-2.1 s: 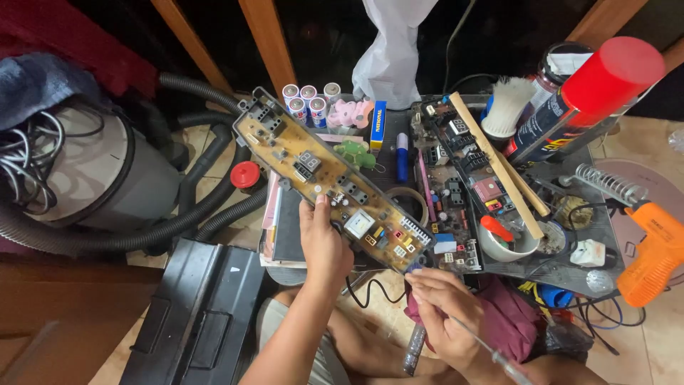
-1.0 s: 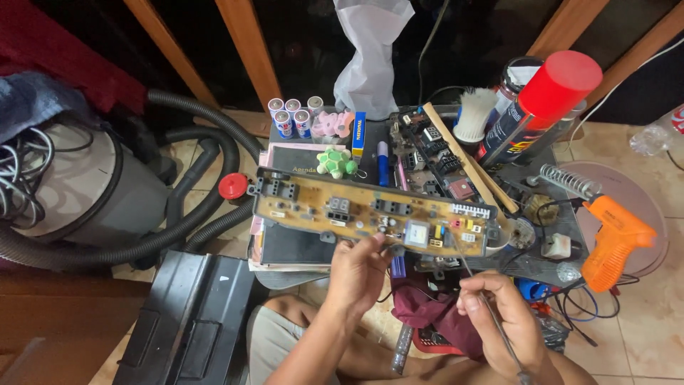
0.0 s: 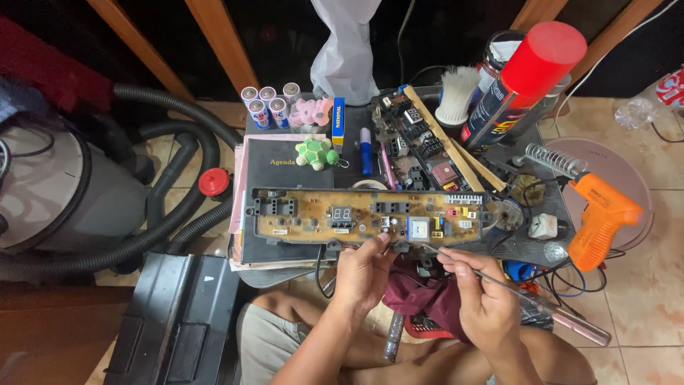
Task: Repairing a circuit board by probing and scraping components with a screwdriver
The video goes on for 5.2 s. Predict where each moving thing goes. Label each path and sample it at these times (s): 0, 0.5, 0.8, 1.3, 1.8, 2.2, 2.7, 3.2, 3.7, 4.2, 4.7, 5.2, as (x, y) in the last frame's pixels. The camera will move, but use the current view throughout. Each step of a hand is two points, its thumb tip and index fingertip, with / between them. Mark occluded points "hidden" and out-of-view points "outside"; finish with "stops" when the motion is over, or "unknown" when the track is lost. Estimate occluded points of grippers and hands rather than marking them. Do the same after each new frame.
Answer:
long tan circuit board with digit display: (366, 217) (364, 217) (365, 217) (366, 216) (361, 217) (328, 203) (324, 203) (327, 202) (345, 217) (363, 217) (378, 216) (378, 218)
long screwdriver with brown handle: (518, 293) (521, 265) (518, 253) (523, 248) (519, 298) (509, 316) (489, 305) (488, 295) (460, 284) (470, 288) (474, 292) (475, 286)
left hand: (381, 239)/(380, 242) (380, 239)/(386, 240) (381, 238)/(387, 241) (381, 238)/(381, 233) (376, 247)/(376, 241) (341, 233)/(340, 217) (333, 230)/(332, 224) (339, 233)/(337, 224) (353, 241)/(358, 245) (334, 244)/(346, 243) (316, 233)/(324, 233) (318, 234)/(326, 241)
right hand: (459, 269)/(452, 256) (459, 252)/(445, 247) (462, 247)/(451, 242) (477, 245)/(467, 239) (502, 298)/(487, 270) (481, 313)/(494, 259) (483, 308)/(479, 256) (485, 279)/(476, 257) (467, 234)/(453, 235) (489, 232)/(479, 228) (495, 244)/(485, 250) (505, 231)/(487, 229)

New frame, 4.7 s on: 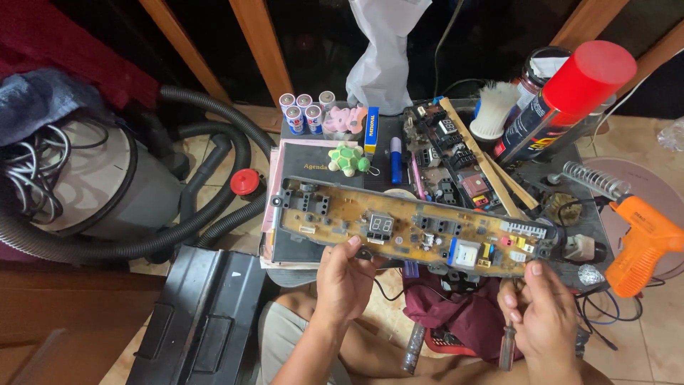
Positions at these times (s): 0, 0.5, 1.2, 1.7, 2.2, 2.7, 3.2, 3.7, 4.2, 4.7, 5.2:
long tan circuit board with digit display: (415, 230) (415, 232) (409, 234) (372, 221) (343, 203) (342, 198) (342, 197) (339, 195) (342, 195) (340, 189) (343, 194)
long screwdriver with brown handle: (511, 315) (513, 310) (514, 307) (481, 320) (489, 326) (508, 313) (511, 308) (509, 305) (518, 307) hidden hidden
slim dark blue hand tool: (411, 268) (411, 268) (411, 268) (411, 268) (411, 268) (411, 268) (411, 268) (411, 268) (411, 268) (410, 259) (437, 307)
left hand: (352, 243)/(360, 243) (355, 244)/(362, 252) (348, 251)/(366, 258) (325, 241)/(346, 210) (346, 215)/(342, 209) (345, 205)/(340, 197) (347, 206)/(337, 196) (344, 205)/(338, 196) stops
right hand: (536, 267)/(525, 273) (549, 255)/(529, 252) (546, 252)/(529, 242) (496, 266)/(481, 256) (485, 304)/(488, 271) (481, 302)/(461, 273) (474, 298)/(454, 271) (471, 297)/(451, 269) (478, 300)/(459, 274) (412, 309)/(411, 275) (449, 320)/(445, 304)

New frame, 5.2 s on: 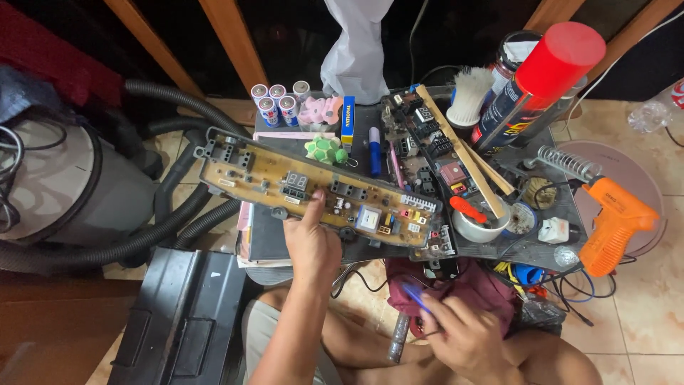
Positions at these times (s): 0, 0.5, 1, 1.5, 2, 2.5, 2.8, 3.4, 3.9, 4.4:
long tan circuit board with digit display: (318, 190) (329, 194) (329, 195) (331, 195) (333, 196) (330, 195) (333, 196) (333, 198) (331, 201) (337, 209)
long screwdriver with brown handle: hidden hidden hidden hidden hidden hidden hidden hidden (480, 306) (457, 295)
slim dark blue hand tool: (417, 298) (483, 285) (488, 275) (542, 285) (519, 279) (536, 289) (527, 285) hidden hidden hidden
left hand: (318, 198)/(312, 191) (328, 202)/(318, 195) (330, 203)/(325, 196) (329, 203)/(327, 196) (328, 203)/(323, 197) (329, 205)/(326, 198) (329, 204)/(327, 199) (328, 205)/(329, 199) (323, 201)/(322, 196) (321, 210)/(326, 207)
right hand: (431, 310)/(425, 295) (486, 302)/(488, 288) (493, 292)/(497, 283) (545, 295)/(561, 310) (515, 283)/(526, 282) (535, 304)/(552, 300) (523, 297)/(536, 296) (504, 291)/(526, 289) (459, 287)/(445, 270) (456, 260)/(447, 242)

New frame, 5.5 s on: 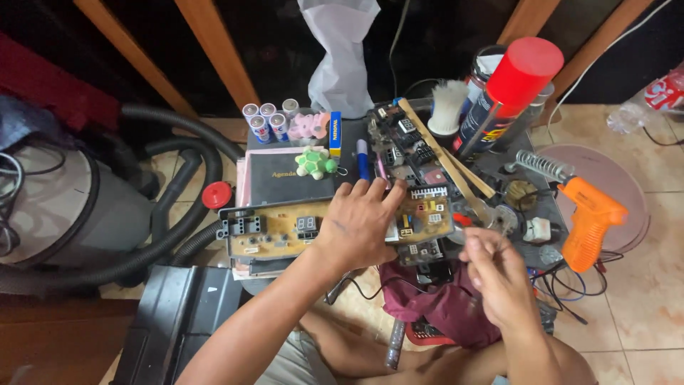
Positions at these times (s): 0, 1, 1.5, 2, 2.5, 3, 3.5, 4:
long tan circuit board with digit display: (337, 228) (324, 232) (325, 234) (319, 237) stops
long screwdriver with brown handle: (486, 273) (469, 294) (479, 294) (486, 298) (483, 298) (466, 289) (458, 278) (491, 297)
left hand: (383, 250)/(400, 180) (372, 248)/(391, 189) stops
right hand: (475, 246)/(467, 235) (453, 282)/(447, 250) (459, 282)/(443, 247) (453, 280)/(444, 247) (447, 275)/(441, 244) (448, 272)/(440, 238) (442, 258)/(435, 227) (460, 278)/(447, 244)

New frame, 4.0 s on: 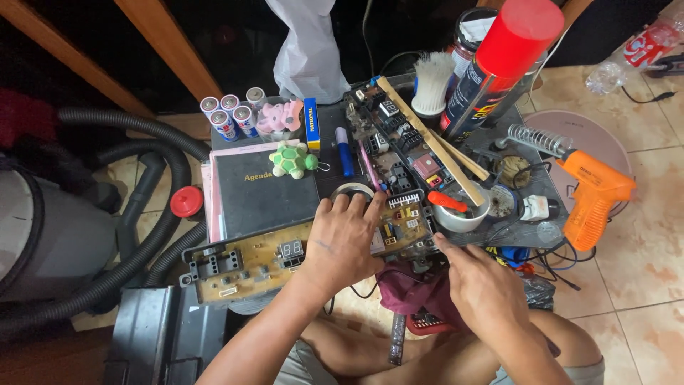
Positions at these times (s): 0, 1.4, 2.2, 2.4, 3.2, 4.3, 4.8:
long tan circuit board with digit display: (308, 247) (312, 249) (315, 249) (315, 249) (310, 241) (301, 229) (276, 228)
long screwdriver with brown handle: (492, 289) (482, 291) (467, 282) (467, 282) (480, 310) (512, 309) (470, 303)
left hand: (377, 259)/(378, 188) (383, 257)/(383, 187) (378, 251)/(382, 185) (379, 251)/(383, 186) (372, 262)/(381, 185) (357, 252)/(367, 172) (335, 254)/(346, 169)
right hand: (458, 271)/(441, 236) (448, 264)/(441, 234) (445, 260)/(437, 229) (445, 263)/(437, 229) (467, 264)/(456, 232) (476, 261)/(455, 241) (445, 273)/(437, 254)

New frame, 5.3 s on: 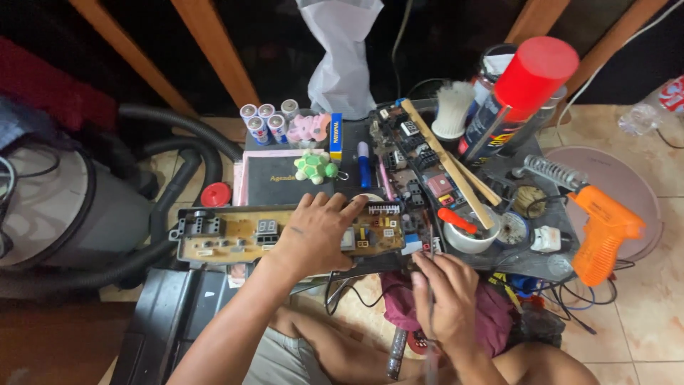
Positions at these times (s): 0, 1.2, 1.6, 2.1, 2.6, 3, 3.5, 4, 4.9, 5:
long screwdriver with brown handle: (432, 315) (421, 281) (427, 288) (481, 303) (443, 323) (430, 326) (450, 318) (456, 320) (419, 323) (415, 324)
roll of white tape: (369, 201) (412, 218) stops
left hand: (345, 263)/(362, 191) (341, 251)/(342, 168) (348, 263)/(361, 190) (349, 266)/(361, 191) (346, 265)/(361, 195) stops
right hand: (416, 278)/(417, 254) (411, 243)/(410, 240) (416, 259)/(412, 241) (429, 264)/(422, 252) (413, 276)/(412, 260) (412, 276)/(410, 267) (417, 269)/(420, 263) (420, 281)/(422, 269) (408, 274)/(405, 267) (405, 275)/(405, 273)

